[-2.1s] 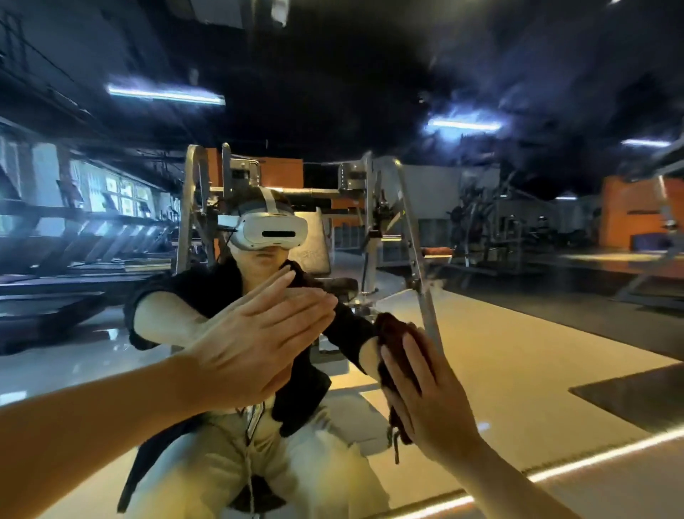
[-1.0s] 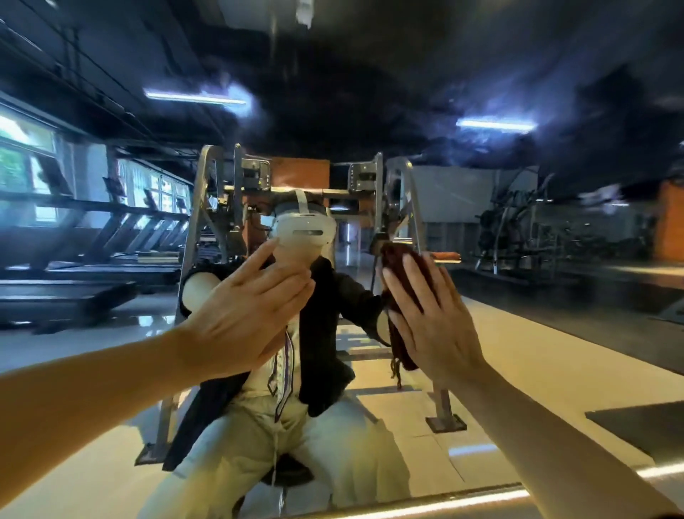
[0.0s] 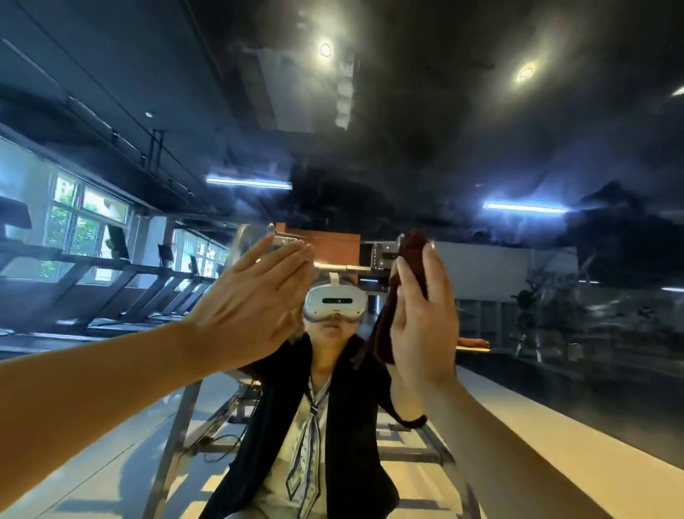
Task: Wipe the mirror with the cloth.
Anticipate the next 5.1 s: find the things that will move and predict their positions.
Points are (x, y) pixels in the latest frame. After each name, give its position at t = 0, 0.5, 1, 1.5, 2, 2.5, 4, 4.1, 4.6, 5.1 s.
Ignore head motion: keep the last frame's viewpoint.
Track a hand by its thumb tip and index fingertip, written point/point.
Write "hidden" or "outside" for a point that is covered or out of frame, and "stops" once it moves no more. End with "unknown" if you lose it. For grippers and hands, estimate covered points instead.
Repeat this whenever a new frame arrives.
dark red cloth: (402, 287) (370, 276) (420, 306) (394, 271) (268, 219) (153, 231) (641, 242) (636, 244) (603, 305) (587, 309)
left hand: (297, 309)/(304, 262) (323, 309)/(329, 266) (372, 310)/(371, 277) (294, 282)/(297, 244) (207, 256)/(197, 211) (149, 270)/(133, 229) (495, 293)/(480, 252) (507, 292)/(489, 251) (575, 367)/(558, 320) (582, 368)/(564, 322)
right hand: (397, 297)/(402, 263) (369, 274)/(376, 228) (418, 295)/(418, 267) (399, 260)/(401, 232) (271, 214)/(264, 180) (143, 220)/(129, 179) (661, 221)/(664, 195) (651, 235)/(653, 206) (614, 292)/(612, 260) (597, 294)/(599, 272)

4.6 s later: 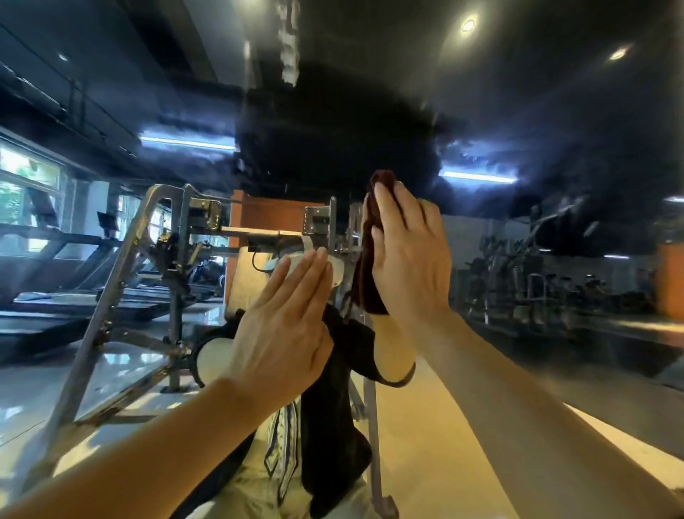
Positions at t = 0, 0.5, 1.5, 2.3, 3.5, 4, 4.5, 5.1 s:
dark red cloth: (372, 244) (359, 250) (402, 282) (368, 253) (337, 293) (262, 207) (379, 172) (524, 269)
left hand: (328, 314)/(323, 263) (329, 315)/(326, 264) (327, 315)/(323, 266) (308, 307)/(315, 259) (246, 281)/(249, 245) (176, 254)/(175, 219) (357, 237)/(361, 178) (499, 275)/(499, 223)
right hand: (377, 228)/(385, 193) (369, 232)/(373, 207) (412, 250)/(408, 241) (372, 227)/(372, 205) (332, 279)/(333, 237) (265, 200)/(258, 157) (391, 150)/(389, 117) (523, 263)/(534, 223)

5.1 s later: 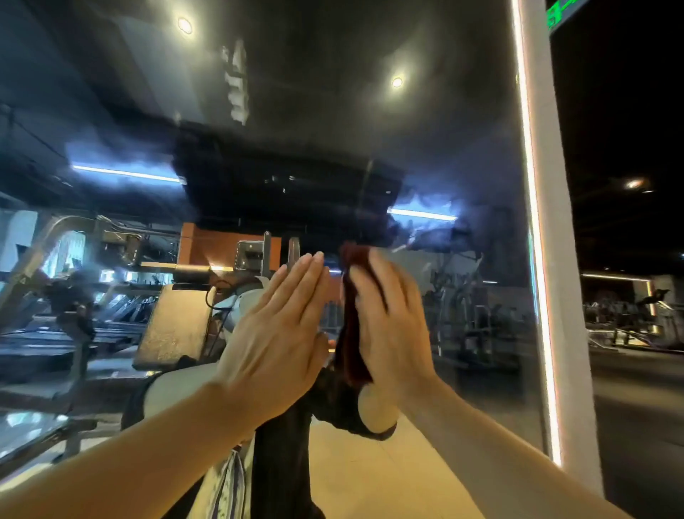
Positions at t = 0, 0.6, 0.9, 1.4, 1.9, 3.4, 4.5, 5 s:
dark red cloth: (354, 316) (386, 271) (379, 300) (400, 272) (406, 273) (374, 308) (286, 243) (277, 229)
left hand: (323, 323)/(321, 266) (333, 323)/(319, 269) (336, 319)/(318, 270) (340, 318)/(316, 273) (340, 318)/(319, 272) (314, 345)/(317, 298) (196, 262)/(195, 222) (190, 265)/(194, 223)
right hand: (354, 309)/(361, 264) (398, 249)/(401, 225) (387, 287)/(390, 262) (414, 241)/(412, 227) (422, 245)/(420, 228) (387, 289)/(391, 260) (295, 239)/(292, 199) (280, 205)/(298, 171)

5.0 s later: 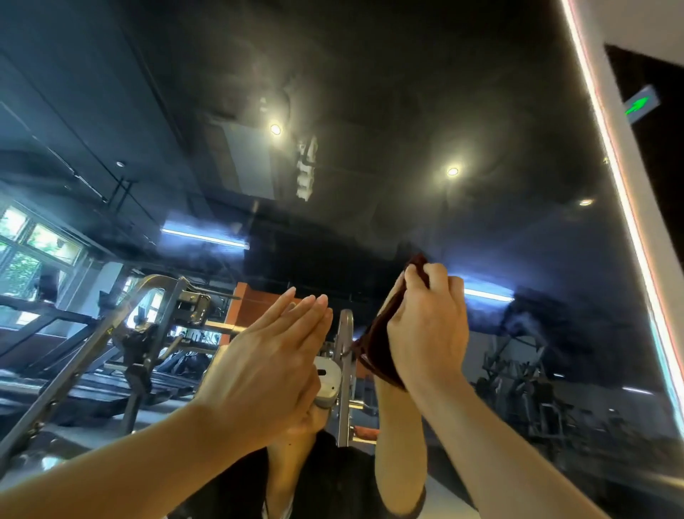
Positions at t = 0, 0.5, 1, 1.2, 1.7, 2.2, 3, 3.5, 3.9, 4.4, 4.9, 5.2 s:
dark red cloth: (387, 330) (278, 309) (160, 231) (261, 214) (489, 261) (538, 289) (325, 267) (537, 308) (565, 348) (607, 410) (544, 364) (506, 381)
left hand: (315, 364)/(316, 319) (146, 306)/(149, 276) (107, 284)/(116, 248) (239, 281)/(243, 247) (461, 334)/(448, 292) (435, 335)/(425, 293) (314, 330)/(303, 286) (513, 388)/(495, 336) (543, 396)/(511, 343) (536, 410)/(513, 350) (550, 476)/(532, 420) (397, 478)/(393, 419)
right hand: (393, 307)/(410, 276) (282, 281)/(297, 271) (173, 205)/(170, 189) (275, 198)/(272, 185) (510, 233)/(508, 226) (559, 274)/(580, 258) (336, 259)/(337, 231) (557, 287)/(565, 269) unknown

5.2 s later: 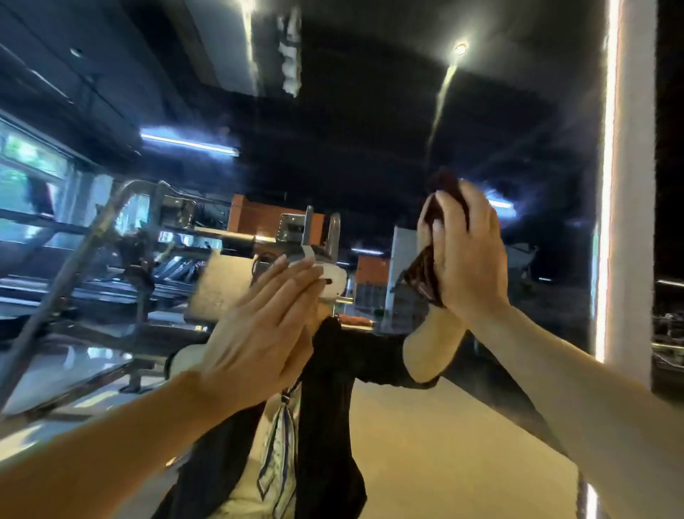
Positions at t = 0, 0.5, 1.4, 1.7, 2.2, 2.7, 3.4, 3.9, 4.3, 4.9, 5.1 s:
dark red cloth: (433, 244) (357, 214) (306, 345) (245, 489) (235, 501) outside (116, 449) outside (356, 489) (370, 305) (517, 289)
left hand: (310, 319)/(315, 276) (212, 311)/(206, 255) (176, 503)/(178, 424) outside outside outside outside outside outside/(303, 488) (360, 384)/(349, 342) (418, 359)/(415, 320)
right hand: (442, 220)/(448, 196) (361, 187)/(373, 165) (304, 336)/(302, 304) (243, 473)/(240, 438) (233, 469)/(230, 437) outside (114, 435)/(109, 398) outside (346, 479)/(333, 455) (377, 304)/(371, 267) (524, 275)/(531, 247)

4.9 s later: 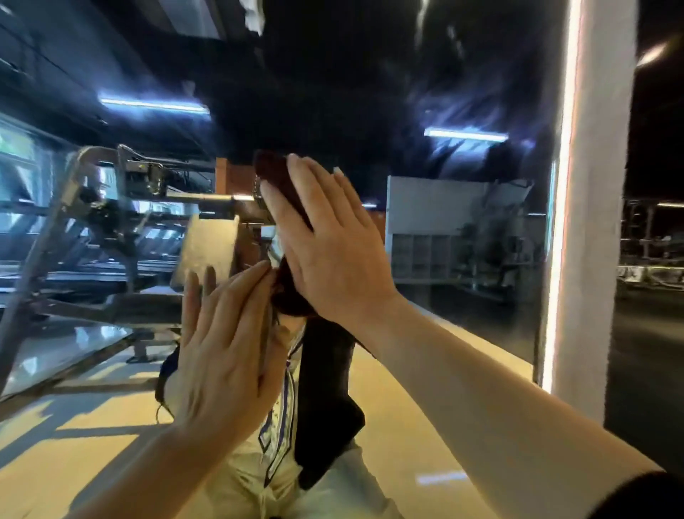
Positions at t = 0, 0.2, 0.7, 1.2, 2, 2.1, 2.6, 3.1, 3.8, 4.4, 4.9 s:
dark red cloth: (283, 225) (460, 191) (328, 85) (508, 108) (494, 458) (489, 511) outside (437, 423) (448, 315) (463, 263) (409, 174)
left hand: (277, 314)/(264, 270) (345, 280)/(341, 239) (313, 179)/(308, 135) (435, 218)/(432, 167) outside/(428, 470) outside/(422, 504) outside outside/(351, 496) (353, 464)/(361, 400) (374, 341)/(376, 276) (321, 285)/(325, 210)
right hand: (291, 223)/(278, 179) (465, 171)/(474, 137) (338, 73)/(334, 43) (523, 89)/(528, 58) (483, 459)/(497, 424) (474, 516)/(488, 477) outside/(332, 498) (421, 422)/(430, 389) (438, 318)/(452, 283) (450, 269)/(464, 230) (400, 172)/(425, 132)

